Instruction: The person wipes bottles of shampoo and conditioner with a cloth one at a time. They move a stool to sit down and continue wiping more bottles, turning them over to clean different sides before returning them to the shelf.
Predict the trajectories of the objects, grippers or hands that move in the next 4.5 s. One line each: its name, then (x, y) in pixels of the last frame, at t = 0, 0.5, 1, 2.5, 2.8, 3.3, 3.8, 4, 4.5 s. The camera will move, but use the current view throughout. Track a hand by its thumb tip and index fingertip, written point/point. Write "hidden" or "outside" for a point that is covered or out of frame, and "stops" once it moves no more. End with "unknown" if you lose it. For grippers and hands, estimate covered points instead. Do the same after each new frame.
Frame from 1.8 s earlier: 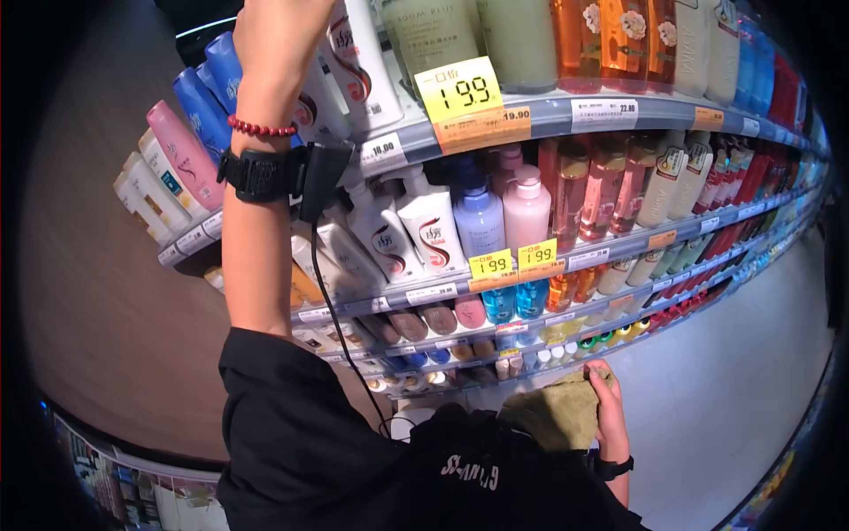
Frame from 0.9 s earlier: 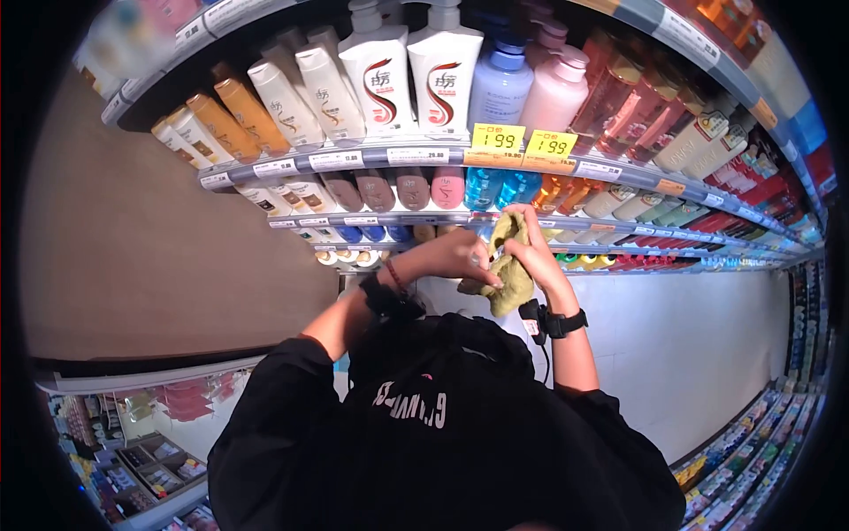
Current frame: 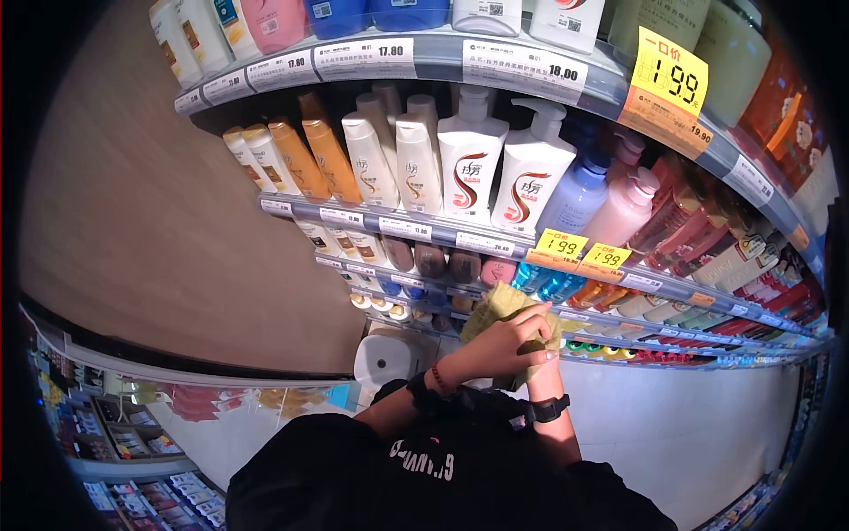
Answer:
yellow-green cloth: (501, 316) (580, 361) (603, 392) (532, 305) (566, 303) (605, 329) (612, 328) (607, 323) (601, 311)
white pump bottle with red swirl: (531, 177) (531, 177) (542, 177) (488, 318) (540, 311) (549, 330) (531, 351) (532, 372) (527, 343)
left hand: (547, 355)/(545, 338) (529, 199)/(521, 152) (563, 137)/(527, 151) (489, 298)/(484, 281) (534, 320)/(526, 269) (512, 391)/(527, 342) (473, 395)/(506, 390) (481, 409)/(508, 399) (492, 388)/(492, 352)
right hand: (525, 317)/(522, 295) (559, 356)/(569, 325) (578, 396)/(596, 370) (482, 383)/(492, 305) (507, 358)/(515, 307) (552, 341)/(561, 305) (580, 349)/(581, 313) (581, 333)/(583, 328) (587, 299)/(594, 292)

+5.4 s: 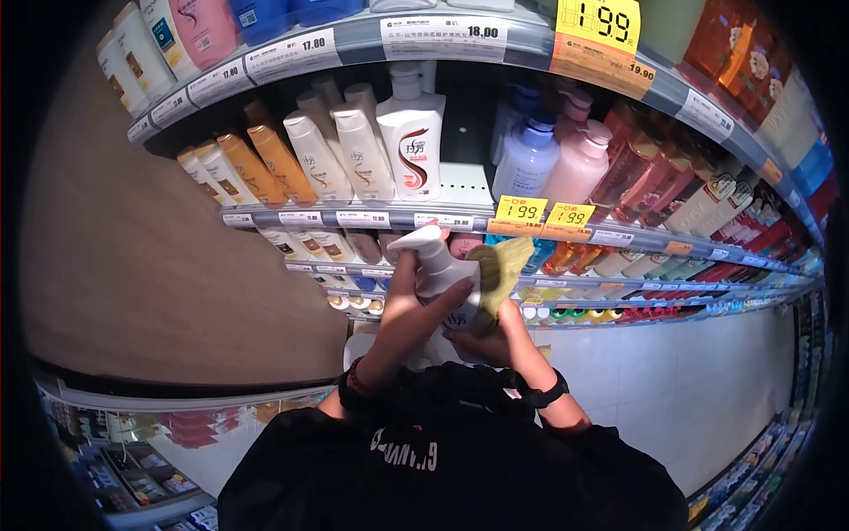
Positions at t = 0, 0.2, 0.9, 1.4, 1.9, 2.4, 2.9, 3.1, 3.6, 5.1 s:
yellow-green cloth: (500, 272) (503, 272) (604, 375) (601, 383) (593, 374) (588, 372) (587, 374) (584, 372) (581, 366) (486, 275)
white pump bottle with red swirl: (448, 281) (455, 285) (489, 152) (493, 153) (494, 151) (484, 154) (476, 146) stops
white pump bottle with red swirl: (411, 145) (411, 145) (411, 145) (411, 145) (411, 145) (411, 145) (411, 145) (411, 145) (431, 145) (466, 343)
left hand: (467, 284)/(442, 237) (457, 241)/(454, 242) (504, 105)/(493, 101) (525, 98)/(506, 93) (527, 120)/(493, 101) (500, 106)/(466, 120) (451, 116)/(442, 114) (415, 116)/(397, 100) (420, 98)/(395, 93) (471, 323)/(469, 308)
right hand: (451, 337)/(461, 291) (447, 334)/(456, 294) (600, 366)/(603, 363) (600, 376)/(602, 374) (587, 368)/(592, 366) (579, 368)/(583, 364) (578, 369)/(583, 364) (576, 367)/(580, 363) (572, 374)/(579, 359) (460, 386)/(460, 301)

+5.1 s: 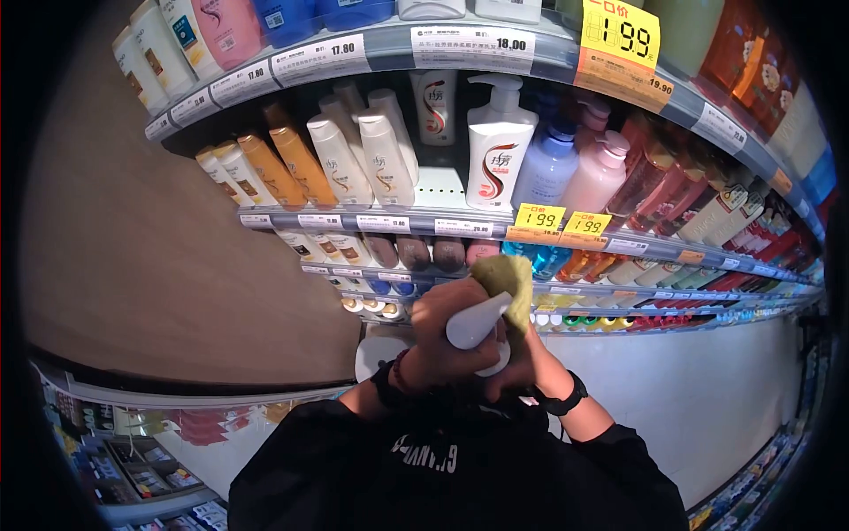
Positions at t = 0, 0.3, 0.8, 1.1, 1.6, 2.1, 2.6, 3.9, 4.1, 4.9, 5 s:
yellow-green cloth: (507, 281) (521, 301) (524, 259) (578, 251) (597, 263) (620, 260) (474, 310) (504, 292) (540, 324) (584, 379) (584, 377)
white pump bottle with red swirl: (486, 348) (481, 322) (570, 276) (557, 312) (537, 332) (532, 297) (524, 297) (448, 291) (422, 219) (446, 149) (446, 150)
left hand: (493, 328)/(491, 314) (476, 283)/(476, 262) (533, 357)/(515, 266) (517, 372)/(531, 290) (454, 381)/(517, 364) (459, 384)/(515, 333) (457, 320)/(453, 275) (439, 238)/(441, 249) (383, 171)/(387, 179) (464, 92)/(444, 97) (463, 94)/(441, 99)
right hand: (478, 390)/(480, 306) (473, 367)/(480, 298) (548, 281)/(573, 245) (600, 287)/(588, 254) (632, 269)/(620, 263) (553, 293)/(580, 251) (520, 328)/(514, 280) (480, 345)/(481, 306) (526, 345)/(531, 317) (585, 371)/(587, 363) (585, 369)/(585, 361)

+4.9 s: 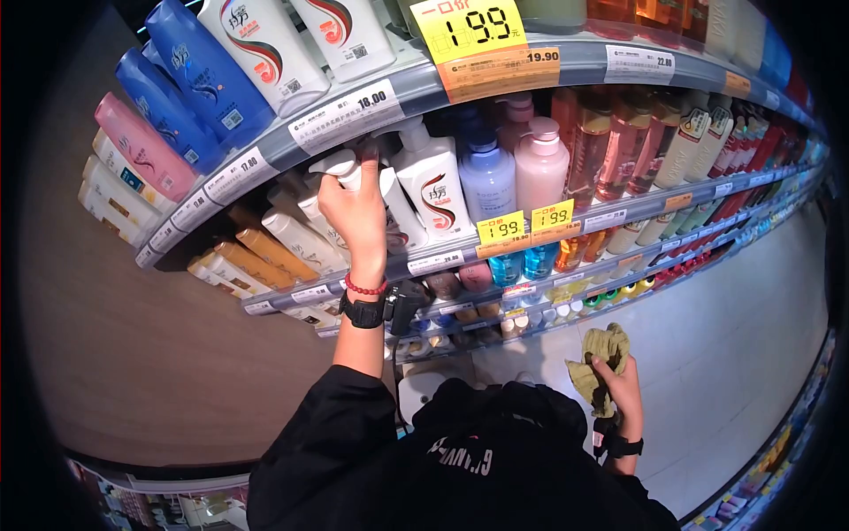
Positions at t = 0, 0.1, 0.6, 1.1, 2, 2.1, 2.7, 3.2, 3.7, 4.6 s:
yellow-green cloth: (598, 368) (598, 365) (586, 357) (582, 366) (575, 339) (573, 337) (558, 333) (528, 332) (586, 352) (609, 357)
pink shampoo bottle: (475, 277) (475, 277) (475, 277) (475, 277) (475, 277) (475, 277) (475, 277) (475, 277) (476, 271) (462, 291)
left hand: (370, 150)/(359, 159) (371, 152)/(357, 162) (367, 171)/(350, 174) (365, 169)/(354, 176) (341, 309)/(326, 295) (333, 317)/(319, 304) (311, 356)/(308, 349) (391, 341)/(393, 329) (480, 258)/(477, 257) (484, 282)/(472, 277)
right hand: (595, 360)/(597, 350) (595, 357)/(595, 349) (581, 355)/(581, 346) (577, 361)/(578, 352) (578, 339)/(578, 317) (580, 334)/(579, 313) (567, 324)/(565, 303) (538, 326)/(531, 306) (599, 349)/(596, 326) (623, 352)/(620, 333)

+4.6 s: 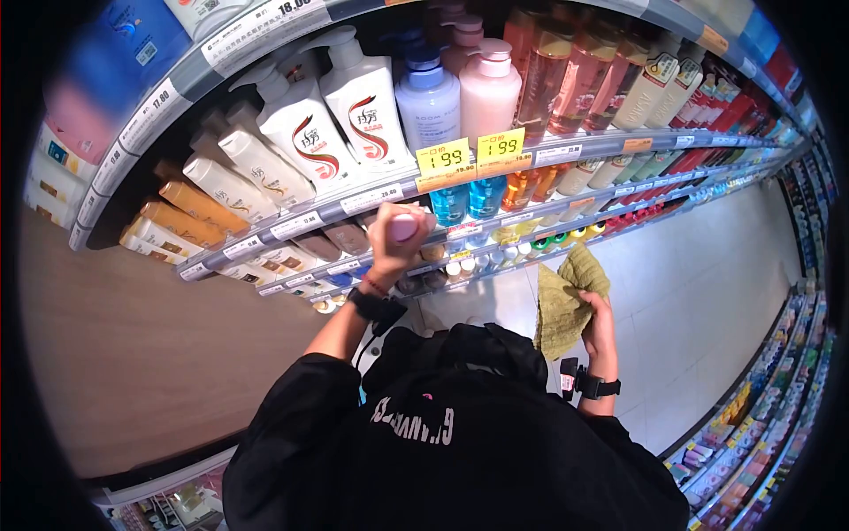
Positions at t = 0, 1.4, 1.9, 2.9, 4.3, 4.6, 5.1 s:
yellow-green cloth: (568, 299) (474, 218) (436, 268) (528, 226) (424, 308) (519, 278) (604, 331)
pink shampoo bottle: (403, 231) (405, 292) (389, 256) (471, 267) (395, 272) (427, 262) (422, 222)
left hand: (426, 217)/(413, 213) (439, 274)/(407, 269) (388, 230)/(372, 235) (463, 312)/(480, 280) (401, 286)/(384, 248) (420, 269)/(407, 246) (427, 228)/(427, 212)
right hand: (583, 293)/(578, 273) (459, 242)/(437, 238) (456, 295)/(436, 260) (523, 214)/(488, 179) (443, 319)/(425, 272) (529, 282)/(517, 259) (618, 330)/(621, 324)

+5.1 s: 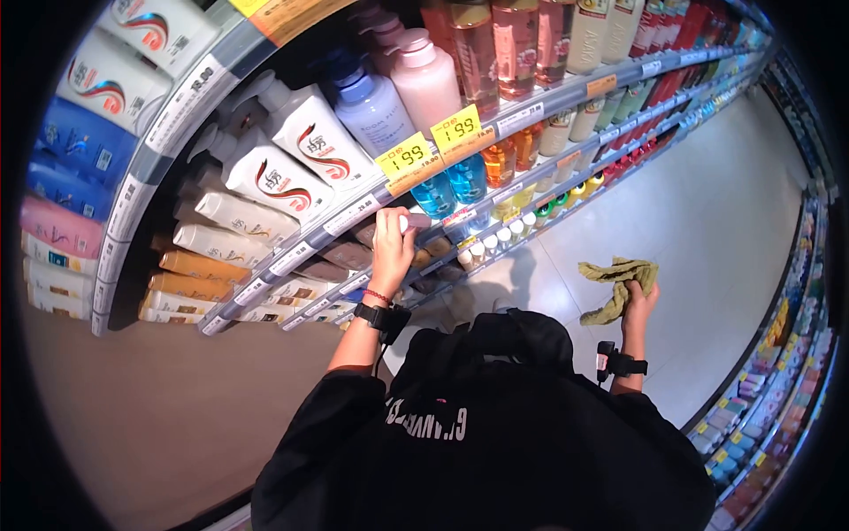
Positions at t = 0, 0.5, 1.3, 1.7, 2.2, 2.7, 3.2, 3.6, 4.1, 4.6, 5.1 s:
yellow-green cloth: (618, 284) (623, 290) (611, 275) (598, 284) (590, 276) (380, 297) (433, 319) (465, 266) (415, 288) (454, 233) (436, 201)
brown shampoo bottle: hidden hidden hidden (378, 235) (361, 245) (333, 274) (346, 290) (369, 285) (371, 256) (443, 239) (419, 286)
left hand: (411, 228)/(406, 213) (405, 198)/(399, 191) (395, 206)/(386, 195) (370, 219)/(356, 209) (376, 233)/(362, 231) (361, 256)/(352, 252) (312, 267)/(313, 258) (299, 255)/(303, 241) (393, 237)/(376, 226) (457, 318)/(434, 253) (447, 326)/(438, 285)
right hand: (631, 280)/(633, 273) (636, 285)/(638, 279) (622, 270)/(623, 262) (611, 271)/(603, 270) (606, 245)/(586, 264) (421, 320)/(384, 292) (446, 333)/(419, 302) (452, 288)/(422, 296) (412, 302)/(393, 266) (454, 241)/(460, 191) (433, 223)/(446, 178)

